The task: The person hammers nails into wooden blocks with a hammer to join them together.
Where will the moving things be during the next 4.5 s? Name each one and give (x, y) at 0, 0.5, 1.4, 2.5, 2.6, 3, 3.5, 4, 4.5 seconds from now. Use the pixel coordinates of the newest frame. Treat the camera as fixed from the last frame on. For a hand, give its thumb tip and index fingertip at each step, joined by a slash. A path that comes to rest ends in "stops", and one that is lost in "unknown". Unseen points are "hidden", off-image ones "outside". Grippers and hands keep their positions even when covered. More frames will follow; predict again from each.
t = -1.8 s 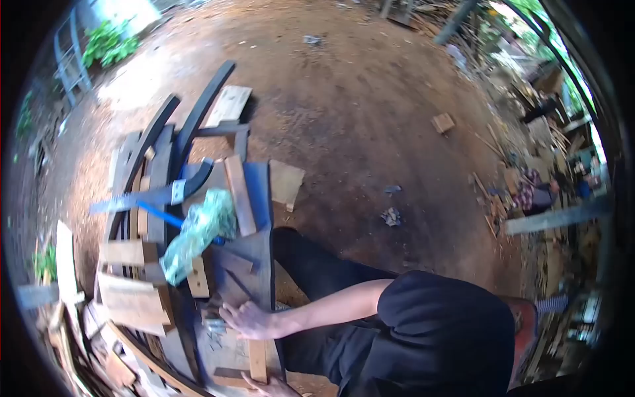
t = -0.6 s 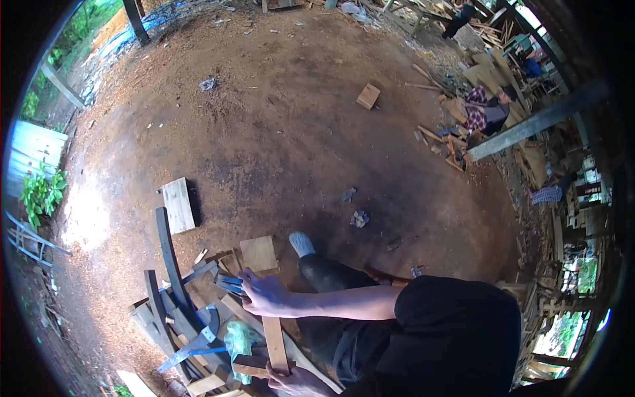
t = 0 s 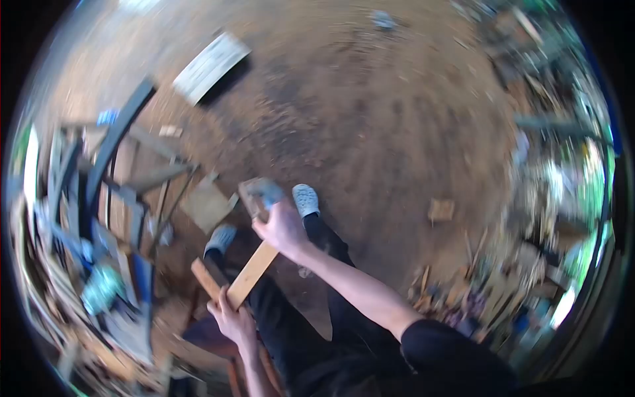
claw hammer with blue handle: (273, 201) (274, 172) (274, 162) (264, 165) (264, 165) (264, 164) (264, 164) (264, 163) (270, 159)
thin light wooden plank: (252, 273) (256, 226) (254, 202) (257, 181) (258, 180) (258, 181) (258, 180) (258, 181) (249, 179)
wooden block with rough bark edge: (254, 199) (264, 179) (255, 176) stops
reddish-brown wooden block: (208, 282) (242, 244) (243, 228) stops
left hand: (236, 305)/(224, 286) (259, 247)/(249, 245) (259, 206)/(252, 205) (263, 190)/(253, 182) (263, 190)/(254, 182) (265, 189)/(253, 182) (264, 188)/(254, 181) (264, 187)/(255, 180) (258, 184)/(253, 176)
right hand: (257, 219)/(270, 202) (265, 184)/(274, 171) (268, 165)/(270, 159) (257, 169)/(257, 164) (258, 167)/(259, 163) (258, 166)/(258, 162) (258, 165)/(258, 160) (257, 165)/(258, 161) (263, 160)/(262, 156)

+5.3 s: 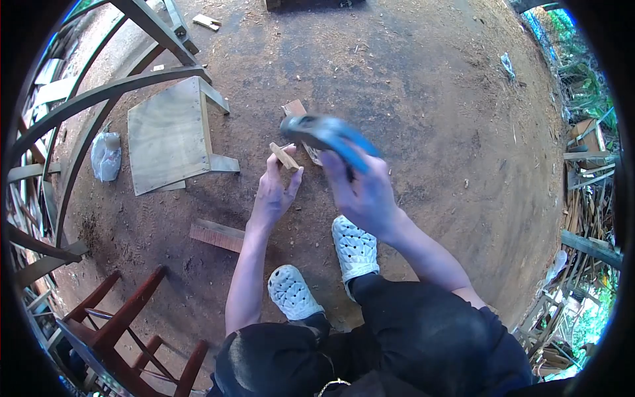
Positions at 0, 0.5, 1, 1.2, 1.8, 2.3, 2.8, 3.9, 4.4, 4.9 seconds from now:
claw hammer with blue handle: (342, 151) (361, 126) (334, 132) (335, 132) (361, 122) (356, 154) (345, 168) (339, 128) (324, 133) (319, 131)
thin light wooden plank: (284, 158) (301, 184) (298, 172) (299, 170) (301, 157) (294, 160) (297, 162) (293, 175) (281, 158) (286, 155)
left hand: (301, 172)/(284, 151) (292, 164)/(296, 145) (292, 144)/(301, 134) (291, 140)/(302, 134) (313, 173)/(305, 149) (310, 176)/(294, 154) (312, 176)/(294, 154) (287, 144)/(286, 136) (274, 130)/(285, 126) (283, 126)/(292, 123)
right hand: (324, 160)/(316, 133) (349, 125)/(348, 113) (330, 136)/(328, 124) (329, 136)/(329, 127) (350, 116)/(348, 111) (340, 167)/(336, 136) (336, 179)/(329, 159) (332, 130)/(331, 118) (320, 135)/(326, 137) (317, 134)/(322, 134)

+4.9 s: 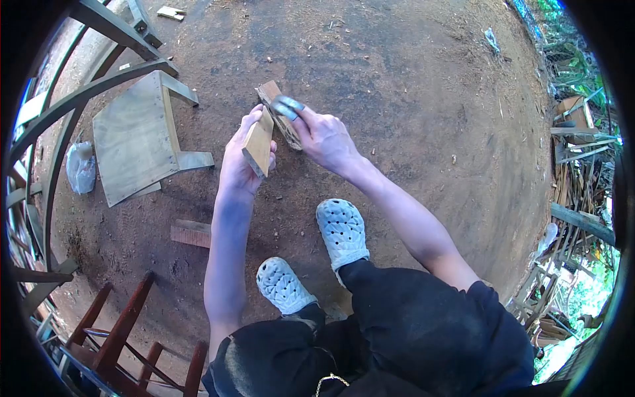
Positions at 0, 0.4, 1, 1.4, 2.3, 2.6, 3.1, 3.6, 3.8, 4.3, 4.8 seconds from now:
claw hammer with blue handle: (294, 114) (301, 110) (292, 104) (300, 92) (280, 81) (289, 75) (335, 118) (318, 131) (343, 108) (317, 105) (334, 105)
thin light wooden plank: (259, 143) (253, 145) (253, 117) (258, 139) (295, 166) (280, 144) (265, 145) (263, 145) (251, 141) (246, 152) (207, 223)
left hand: (253, 113)/(263, 108) (246, 112)/(260, 107) (246, 93)/(263, 93) (257, 106)/(268, 102) (294, 148)/(284, 129) (295, 154)/(274, 123) (279, 162)/(295, 143) (279, 163)/(293, 146) (279, 159)/(280, 137) (254, 152)/(238, 140) (223, 229)/(201, 229)
right hand: (292, 118)/(297, 117) (298, 114)/(300, 111) (293, 109)/(298, 109) (298, 95)/(299, 97) (285, 88)/(289, 92) (290, 79)/(294, 86) (331, 135)/(321, 115) (317, 153)/(308, 127) (328, 129)/(319, 109) (281, 110)/(302, 98) (319, 98)/(326, 89)

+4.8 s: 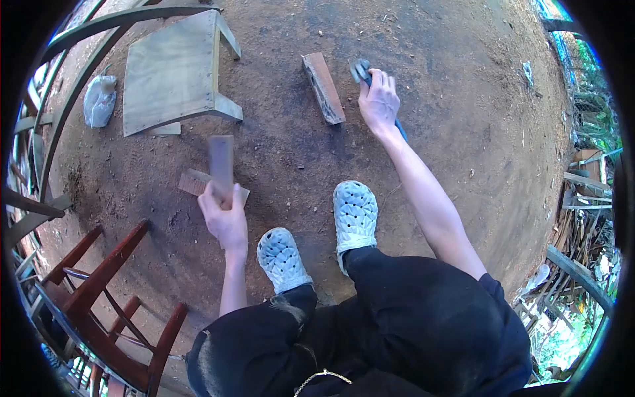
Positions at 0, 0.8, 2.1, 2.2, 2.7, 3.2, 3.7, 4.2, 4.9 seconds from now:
thin light wooden plank: (222, 177) (267, 165) (282, 160) (285, 155) (281, 155) stops
wooden block with rough bark edge: (323, 88) (314, 126) (316, 109) (317, 107) (315, 104) stops
reddish-brown wooden block: (208, 187) (257, 156) (268, 139) (267, 138) stops
left hand: (237, 186)/(214, 182) (279, 177)/(256, 169) (284, 172)/(276, 147) (289, 169)/(277, 145) (294, 163)/(284, 137) (310, 156)/(299, 127) (319, 147)/(313, 126) (321, 147)/(314, 127) (322, 135)/(321, 122)
right hand: (363, 81)/(371, 74) (326, 158)/(339, 138) (328, 150)/(310, 115) (329, 146)/(315, 111) (333, 142)/(334, 124) (333, 144)/(337, 136) stops

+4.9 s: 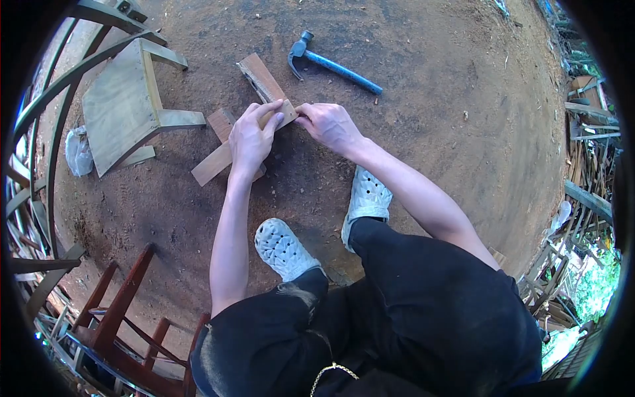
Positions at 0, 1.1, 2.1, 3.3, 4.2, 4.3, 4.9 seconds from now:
claw hammer with blue handle: (328, 65) (324, 106) (323, 117) (318, 126) (324, 117) (320, 124) (325, 96)
right hand: (296, 121)/(300, 114) (329, 116)/(326, 103) (328, 126)/(324, 108) (328, 136)/(321, 115) (321, 132)/(320, 100) (320, 132)/(315, 105) (308, 98)/(315, 96)

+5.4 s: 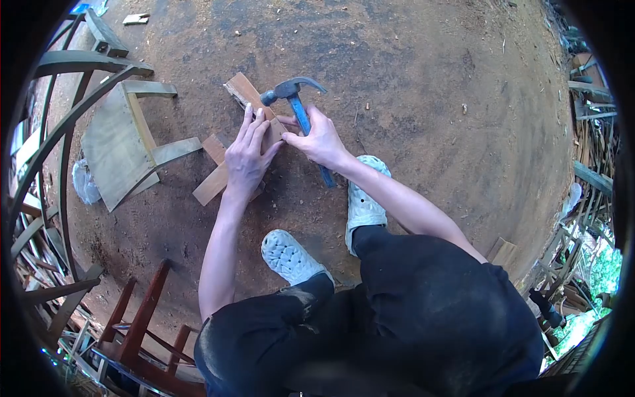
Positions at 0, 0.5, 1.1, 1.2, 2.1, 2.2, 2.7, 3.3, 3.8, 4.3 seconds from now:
claw hammer with blue handle: (303, 118) (297, 119) (308, 155) (298, 151) (298, 148) (297, 137) (296, 147) (302, 144) (325, 84) (323, 93)
thin light wooden plank: (240, 162) (238, 162) (236, 164) (235, 164) (234, 164) (235, 164) (235, 163) (236, 164) (238, 163) (252, 156)
left hand: (278, 143)/(268, 119) (274, 144)/(267, 121) (272, 146)/(265, 125) (273, 145)/(265, 124) (271, 145)/(263, 125) (271, 145)/(263, 124) (271, 145)/(263, 125) (272, 145)/(262, 123) (271, 153)/(256, 130) (267, 169)/(243, 142)
right hand: (287, 133)/(297, 119) (282, 122)/(290, 117) (309, 162)/(307, 138) (306, 155)/(301, 134) (299, 152)/(294, 129) (305, 145)/(300, 120) (300, 153)/(293, 130) (304, 151)/(299, 127) (320, 86)/(320, 71) (269, 174)/(254, 127)

